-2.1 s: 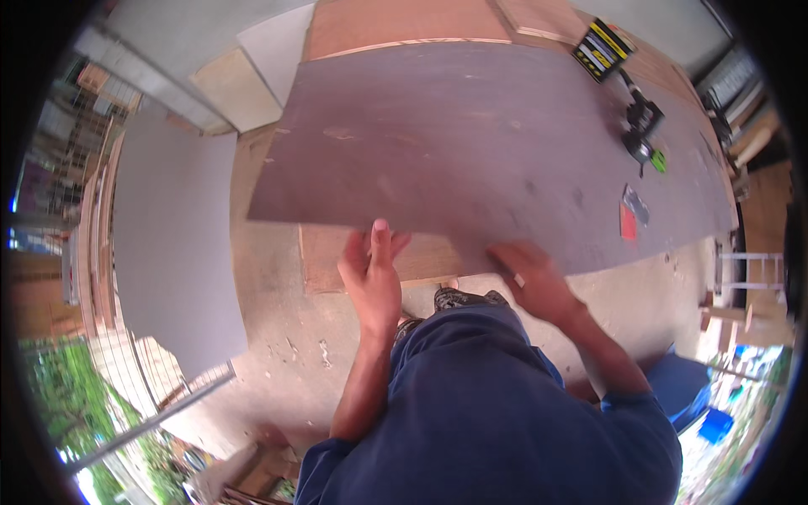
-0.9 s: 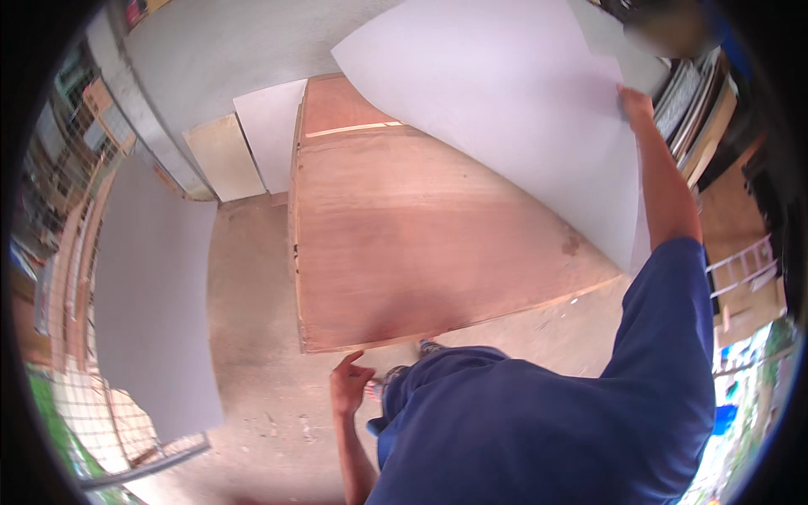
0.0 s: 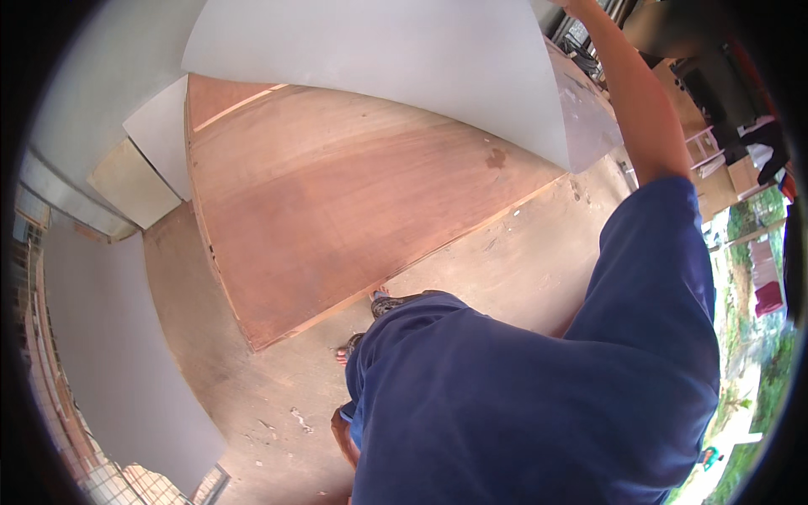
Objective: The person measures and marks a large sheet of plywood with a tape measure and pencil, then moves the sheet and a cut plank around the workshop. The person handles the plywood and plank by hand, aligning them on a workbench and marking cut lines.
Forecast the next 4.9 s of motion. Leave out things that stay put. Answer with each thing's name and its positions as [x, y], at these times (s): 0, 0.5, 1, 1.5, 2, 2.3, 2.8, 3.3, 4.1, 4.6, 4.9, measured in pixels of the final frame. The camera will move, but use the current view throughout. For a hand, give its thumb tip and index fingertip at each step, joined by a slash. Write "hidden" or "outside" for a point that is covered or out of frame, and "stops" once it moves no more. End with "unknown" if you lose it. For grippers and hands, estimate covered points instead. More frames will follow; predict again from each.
large grey laminate sheet: [442, 63] [418, 164] [395, 147] [356, 142] stops
reddish plywood panel: [225, 98] [225, 98] [225, 98] [225, 98] [225, 98] [287, 52] [286, 42] [312, 35] [340, 56] hidden [127, 230]
left hand: [340, 406]/[342, 412] [168, 380]/[171, 375] [225, 251]/[207, 255] [233, 261]/[208, 269] [192, 160]/[175, 156] [188, 119]/[179, 133] [174, 115]/[173, 122] [189, 165]/[199, 164] [233, 199]/[244, 227] [129, 184]/[154, 145] [180, 232]/[196, 211]
right hand: outside [410, 323]/[406, 308] [408, 265]/[433, 265] [371, 98]/[374, 96] [357, 70]/[362, 65] [358, 66]/[364, 59] [358, 33]/[354, 40] [411, 53]/[399, 53] [554, 116]/[544, 97] [395, 107]/[320, 84] [385, 211]/[323, 211]

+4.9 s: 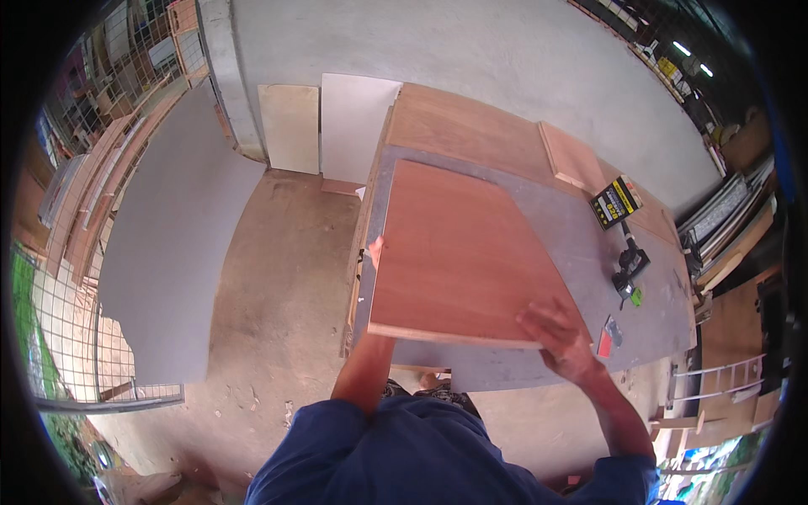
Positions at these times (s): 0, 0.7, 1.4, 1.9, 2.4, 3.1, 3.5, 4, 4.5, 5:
reddish plywood panel: [467, 259] [449, 262] [529, 238] [536, 241] [485, 255] [447, 274] [448, 270] [439, 269] [436, 269] [437, 260]
left hand: [381, 235]/[400, 228] [399, 276]/[396, 264] [565, 283]/[545, 266] [578, 292]/[550, 270] [473, 319]/[468, 300] [370, 315]/[354, 286] [388, 379]/[375, 328] [371, 357]/[364, 324] [376, 316]/[364, 294] [374, 319]/[361, 296]
right hand: [547, 338]/[521, 317] [486, 367]/[471, 340] [518, 354]/[529, 333] [529, 375]/[542, 353] [482, 379]/[501, 339] [479, 389]/[516, 344] [492, 381]/[517, 343] [490, 371]/[508, 338] [489, 340]/[507, 318] [495, 343]/[505, 325]

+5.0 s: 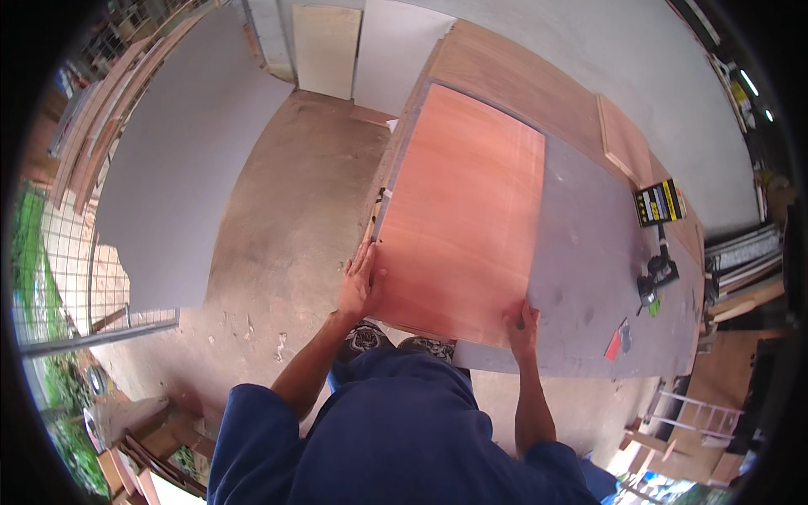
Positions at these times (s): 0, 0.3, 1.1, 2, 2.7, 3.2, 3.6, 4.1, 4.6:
left hand: [382, 270]/[372, 242] [384, 266]/[374, 239] [379, 315]/[365, 258] [378, 304]/[365, 255] [379, 280]/[366, 259] [383, 251]/[363, 247] [362, 249]/[340, 251] [341, 247]/[325, 250] [375, 164]/[360, 170]
right hand: [507, 318]/[521, 301] [505, 313]/[528, 290] [490, 342]/[524, 306] [494, 333]/[525, 299] [497, 324]/[530, 297] [486, 329]/[519, 298] [485, 331]/[513, 301] [481, 331]/[507, 305] [477, 333]/[510, 303]

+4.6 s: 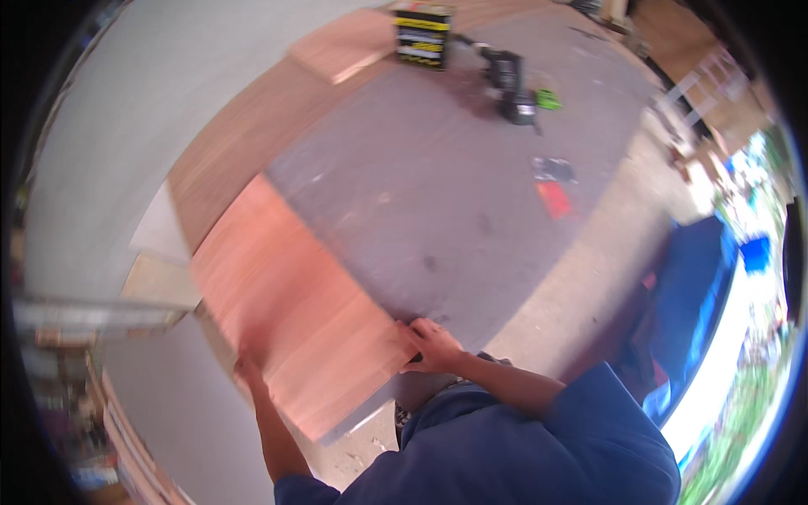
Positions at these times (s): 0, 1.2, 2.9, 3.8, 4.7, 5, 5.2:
green tape measure: [547, 98] [547, 98] [547, 98] [544, 99] [558, 166] [476, 328] [438, 358]
left hand: [244, 346]/[248, 353] [250, 339]/[249, 354] [254, 346]/[241, 354] [320, 423]/[293, 445] [409, 448]/[408, 447] [286, 406]/[279, 412] [295, 388]/[285, 396]
right hand: [404, 371]/[399, 322] [408, 371]/[405, 320] [374, 347]/[402, 319] [535, 104]/[535, 92] [560, 142]/[542, 142] [472, 324]/[466, 320] [445, 345]/[436, 337]

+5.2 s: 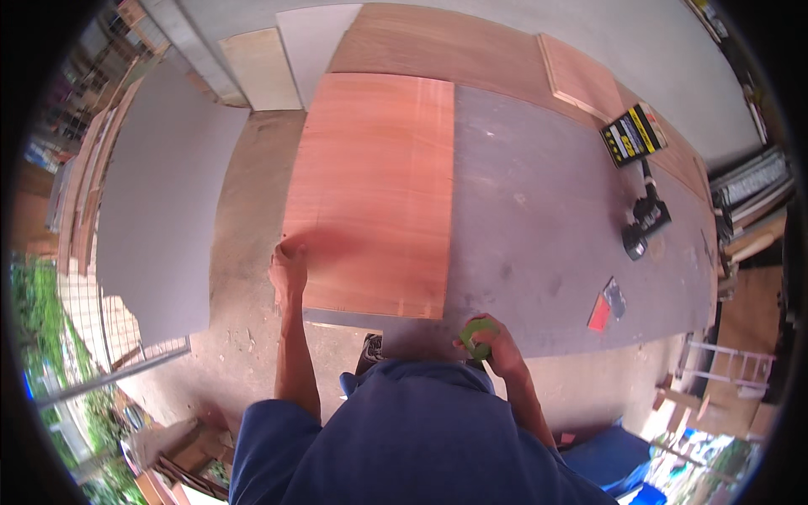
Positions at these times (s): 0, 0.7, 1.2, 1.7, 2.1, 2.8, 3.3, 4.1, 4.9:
green tape measure: [477, 337] [405, 325] [461, 291] [474, 309] [470, 311] [494, 308] [479, 307] [498, 339] [585, 291]
left hand: [302, 247]/[284, 245] [387, 305]/[389, 302] [267, 284]/[266, 278] [272, 284]/[269, 283] [271, 284]/[269, 282] [270, 283]/[267, 281] [269, 283]/[268, 282] [316, 294]/[312, 277] [299, 265]/[272, 262]
right hand: [475, 332]/[469, 321] [400, 334]/[385, 283] [460, 296]/[453, 279] [465, 318]/[457, 300] [461, 322]/[455, 291] [491, 322]/[477, 294] [475, 323]/[465, 294] [480, 353]/[477, 307] [543, 273]/[574, 265]

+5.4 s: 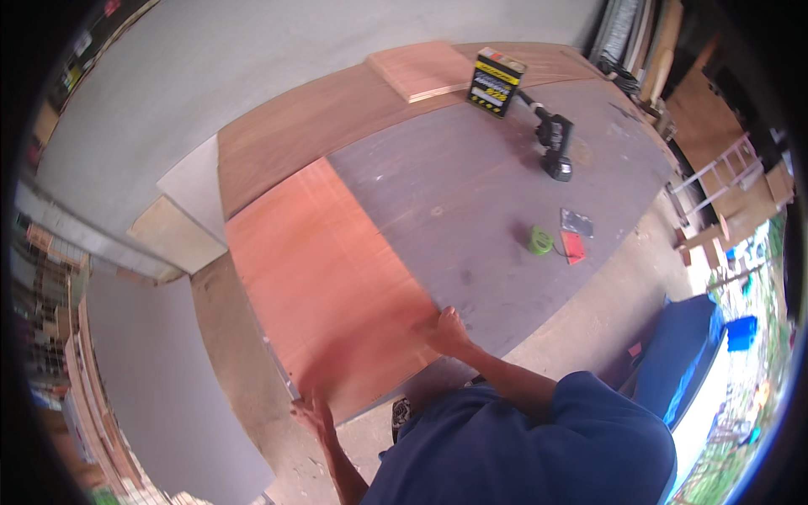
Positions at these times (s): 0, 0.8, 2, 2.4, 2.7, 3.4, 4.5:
reddish plywood panel: [326, 284] [458, 165] [617, 200] [617, 186] stops
green tape measure: [540, 240] [540, 240] [540, 240] [540, 240] [540, 240] [504, 269] [443, 164]
left hand: [313, 387]/[301, 396] [446, 296]/[430, 290] [611, 254]/[606, 242] [509, 258]/[504, 241] [593, 213]/[596, 193] outside [285, 247]/[286, 252]
right hand: [411, 325]/[442, 311] [569, 239]/[566, 254] [658, 246]/[658, 263] [654, 221]/[661, 219] [624, 206]/[620, 200] [509, 283]/[495, 255] [440, 166]/[435, 170]

